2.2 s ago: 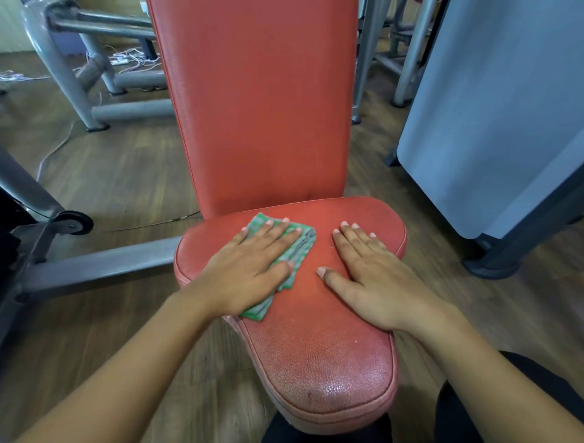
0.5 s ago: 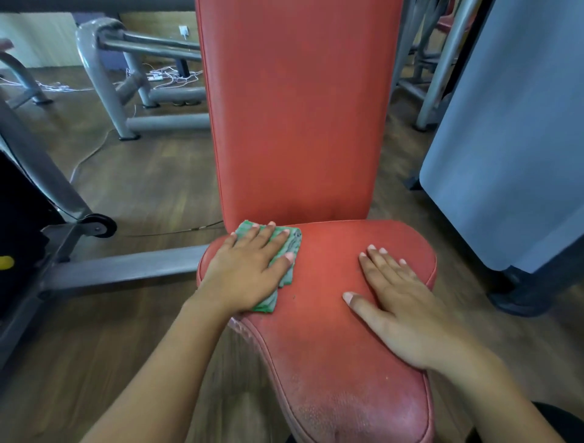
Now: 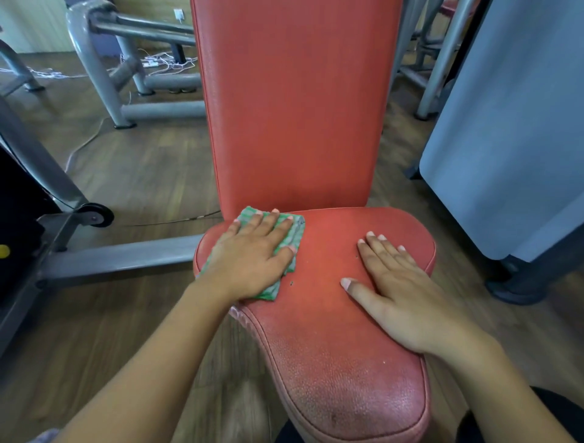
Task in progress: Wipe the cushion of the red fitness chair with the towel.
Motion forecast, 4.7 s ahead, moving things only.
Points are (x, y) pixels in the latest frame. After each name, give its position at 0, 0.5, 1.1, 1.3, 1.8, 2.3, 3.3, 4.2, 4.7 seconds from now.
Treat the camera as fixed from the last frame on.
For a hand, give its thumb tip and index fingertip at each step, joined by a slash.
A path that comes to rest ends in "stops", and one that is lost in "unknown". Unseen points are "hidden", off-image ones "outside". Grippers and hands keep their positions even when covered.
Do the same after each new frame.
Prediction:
green checkered towel: (260, 252) (275, 257) (270, 271) (261, 250) (290, 244) (301, 259) (276, 253) (296, 265) (323, 253)
left hand: (296, 241)/(293, 210) (310, 247)/(310, 215) (290, 276)/(310, 235) (283, 247)/(293, 209) (316, 243)/(320, 210) (327, 264)/(342, 227) (299, 258)/(318, 223) (259, 237)/(265, 212) (272, 243)/(271, 208)
right hand: (343, 275)/(355, 230) (342, 275)/(354, 231) (342, 276)/(355, 232) (342, 275)/(356, 231) (342, 275)/(356, 231) (342, 275)/(356, 230) (342, 275)/(356, 230) (257, 254)/(289, 213) (287, 257)/(295, 210)

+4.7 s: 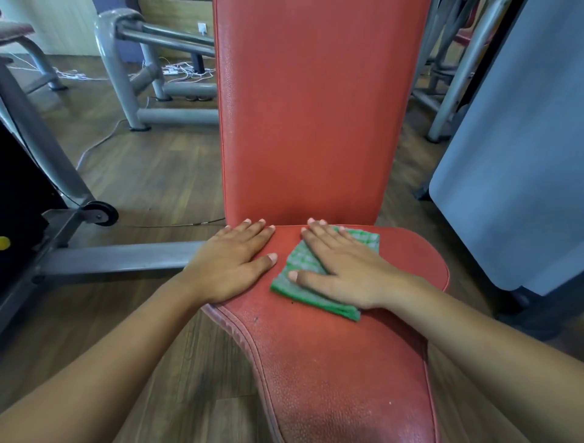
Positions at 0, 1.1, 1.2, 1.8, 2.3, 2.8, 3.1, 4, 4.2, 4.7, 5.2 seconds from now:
green checkered towel: (328, 271) (378, 290) (408, 277) (385, 258) (375, 254) (394, 260) (387, 293) (386, 311) (418, 284) (400, 284) (401, 339)
left hand: (276, 256)/(277, 219) (278, 254)/(279, 217) (277, 254)/(279, 218) (278, 254)/(280, 218) (277, 254)/(280, 218) (278, 254)/(279, 219) (277, 253)/(280, 217) (278, 254)/(280, 218) (278, 255)/(280, 219) (279, 256)/(279, 220) (287, 258)/(287, 248)
right hand: (290, 273)/(302, 224) (346, 295)/(338, 233) (377, 275)/(373, 223) (344, 249)/(359, 213) (334, 249)/(346, 212) (351, 250)/(366, 214) (352, 293)/(346, 234) (361, 320)/(339, 254) (382, 284)/(378, 230) (353, 278)/(364, 228) (362, 343)/(354, 258)

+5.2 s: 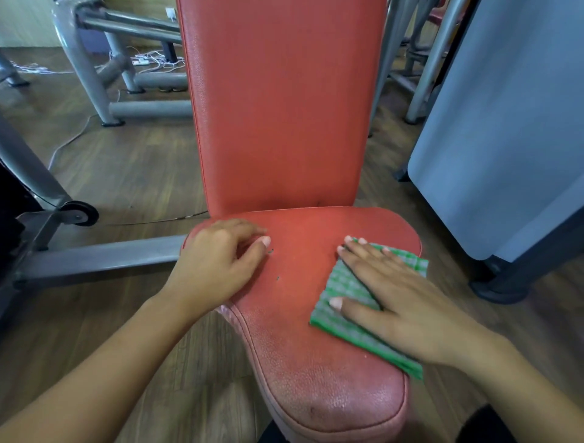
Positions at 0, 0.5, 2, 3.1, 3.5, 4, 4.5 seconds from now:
green checkered towel: (372, 303) (374, 359) (344, 285) (323, 277) (328, 276) (275, 248) (256, 248)
left hand: (267, 239)/(268, 232) (276, 282)/(287, 245) (269, 280)/(287, 241) (257, 281)/(281, 237) (312, 249)/(310, 206) (299, 230)/(294, 204) (281, 229)/(276, 205)
right hand: (336, 308)/(330, 235) (329, 373)/(335, 264) (299, 283)/(313, 228) (286, 272)/(292, 223) (371, 227)/(374, 207) (367, 232)/(373, 206) (367, 231)/(374, 205)

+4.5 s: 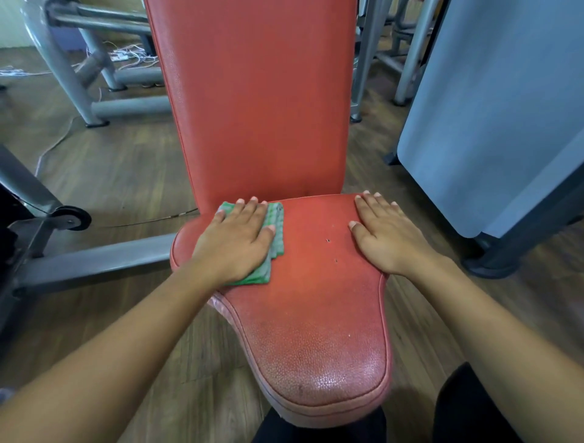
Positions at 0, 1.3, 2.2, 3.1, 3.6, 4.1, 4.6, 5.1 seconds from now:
green checkered towel: (245, 242) (243, 270) (284, 227) (245, 272) (255, 290) (269, 326) (263, 226) (265, 222)
left hand: (269, 222)/(263, 198) (269, 253)/(275, 217) (301, 214)/(307, 191) (266, 260)/(282, 226) (263, 283)/(285, 257) (278, 322)/(307, 291) (287, 212)/(283, 189) (290, 210)/(287, 188)
right hand: (353, 218)/(359, 192) (330, 230)/(332, 201) stops

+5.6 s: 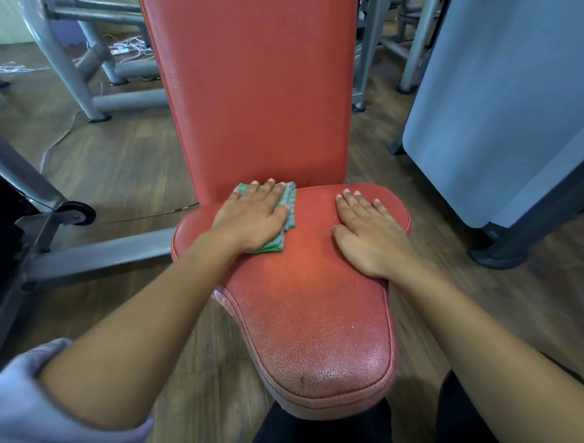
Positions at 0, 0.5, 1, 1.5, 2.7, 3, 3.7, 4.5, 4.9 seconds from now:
green checkered towel: (261, 216) (246, 214) (231, 227) (243, 245) (255, 229) (262, 249) (244, 245) (264, 250) (308, 250)
left hand: (286, 204)/(283, 180) (274, 202)/(268, 181) (260, 212)/(253, 186) (272, 231)/(269, 202) (282, 210)/(265, 189) (284, 238)/(280, 210) (268, 229)/(258, 209) (287, 238)/(287, 211) (340, 241)/(336, 214)
right hand: (337, 220)/(337, 190) (337, 221)/(337, 190) (336, 221)/(337, 190) (336, 221)/(335, 190) (334, 220)/(337, 191) (335, 227)/(338, 204) (334, 224)/(336, 195) (346, 221)/(349, 192) (373, 223)/(376, 197)

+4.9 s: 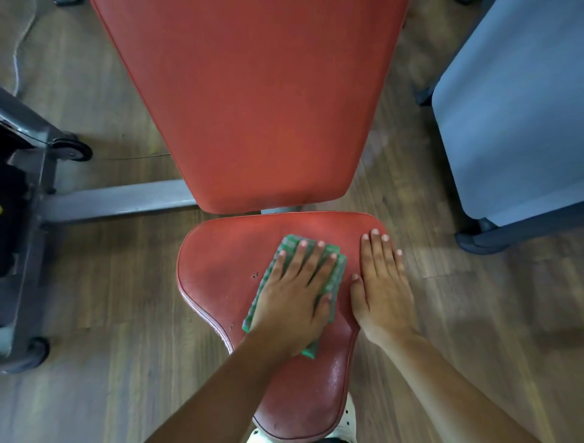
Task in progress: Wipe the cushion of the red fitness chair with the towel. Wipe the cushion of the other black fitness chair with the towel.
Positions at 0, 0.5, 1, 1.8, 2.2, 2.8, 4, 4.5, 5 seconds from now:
green checkered towel: (297, 294) (306, 294) (341, 274) (336, 290) (297, 312) (298, 309) hidden hidden hidden
left hand: (325, 292)/(328, 255) (313, 278)/(312, 245) (236, 263)/(227, 234) (237, 268)/(228, 237) (231, 275)/(224, 240) (274, 293)/(255, 307) unknown
right hand: (359, 273)/(370, 237) (351, 267)/(364, 228) (307, 262)/(328, 225) (304, 277)/(319, 240) (289, 287)/(302, 246) (311, 283)/(336, 290) unknown

